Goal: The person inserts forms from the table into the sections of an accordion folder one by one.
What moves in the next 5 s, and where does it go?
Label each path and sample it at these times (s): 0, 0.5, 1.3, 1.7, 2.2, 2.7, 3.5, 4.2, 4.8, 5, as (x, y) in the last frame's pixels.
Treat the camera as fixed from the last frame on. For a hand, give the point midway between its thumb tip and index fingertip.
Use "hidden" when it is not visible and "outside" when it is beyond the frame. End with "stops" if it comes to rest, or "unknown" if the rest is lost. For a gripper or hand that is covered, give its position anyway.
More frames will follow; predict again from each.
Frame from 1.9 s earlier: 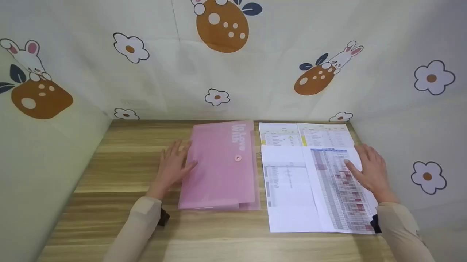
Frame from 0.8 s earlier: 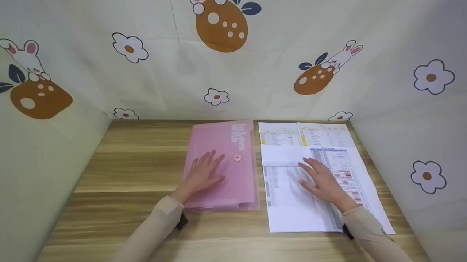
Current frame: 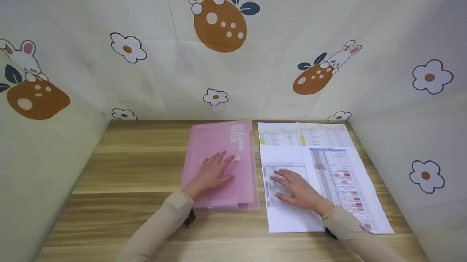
left hand: (230, 168) (236, 167) (245, 160) (249, 162) (250, 162) (250, 161) (249, 157) (250, 154) (246, 146) (243, 144)
right hand: (271, 188) (258, 201) (255, 210) stops

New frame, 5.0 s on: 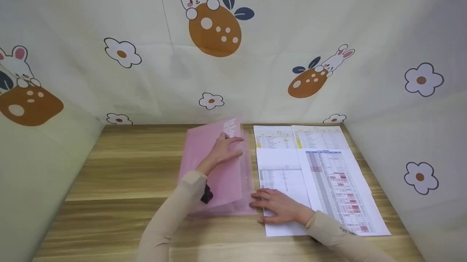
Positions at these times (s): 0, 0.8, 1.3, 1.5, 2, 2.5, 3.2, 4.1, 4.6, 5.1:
left hand: (239, 148) (233, 142) stops
right hand: (252, 214) (252, 213) (252, 213) (252, 212) (253, 211) (257, 203) (286, 176) (319, 166) (337, 168) (352, 172)

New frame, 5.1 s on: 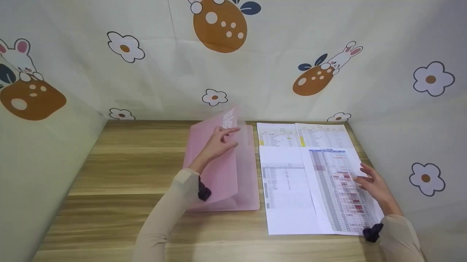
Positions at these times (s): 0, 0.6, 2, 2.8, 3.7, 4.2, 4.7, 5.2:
form with blue header and red cells: (340, 188) (340, 188) (341, 189) (346, 181) (327, 168) (310, 165) (295, 160) (285, 154)
right hand: (355, 172) (362, 179) (364, 187) (373, 177) (350, 169) (333, 167) (319, 161) (309, 157)

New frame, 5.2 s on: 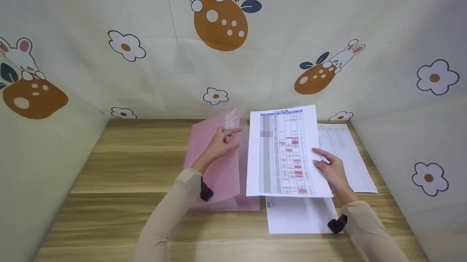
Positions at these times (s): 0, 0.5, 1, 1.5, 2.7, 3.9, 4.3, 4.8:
form with blue header and red cells: (285, 153) (276, 150) (263, 154) (252, 155) (247, 157) (245, 157) stops
right hand: (311, 157) (301, 157) (289, 159) (277, 158) (261, 159) (246, 167) (243, 166) (240, 168)

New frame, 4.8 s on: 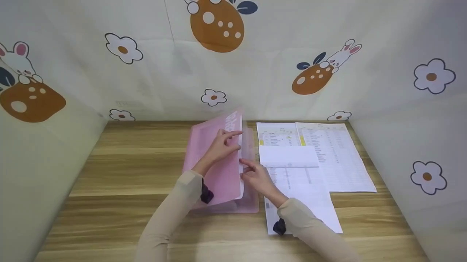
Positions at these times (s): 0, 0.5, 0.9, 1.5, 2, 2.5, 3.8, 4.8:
right hand: (238, 169) (239, 170) (246, 166) (268, 157) (286, 159) (305, 165) (318, 176) (320, 172)

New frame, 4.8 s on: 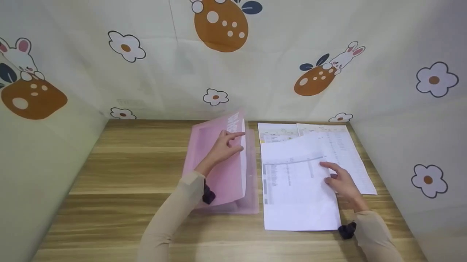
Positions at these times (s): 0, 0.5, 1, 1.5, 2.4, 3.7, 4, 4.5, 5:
white form with gray table: (298, 183) (301, 165) (302, 154) (298, 153) (288, 159) (273, 165) (269, 164) (261, 163) (256, 164)
right hand: (321, 173) (328, 163) (331, 159) (326, 159) (313, 162) (297, 163) (292, 160) (282, 157) (271, 159)

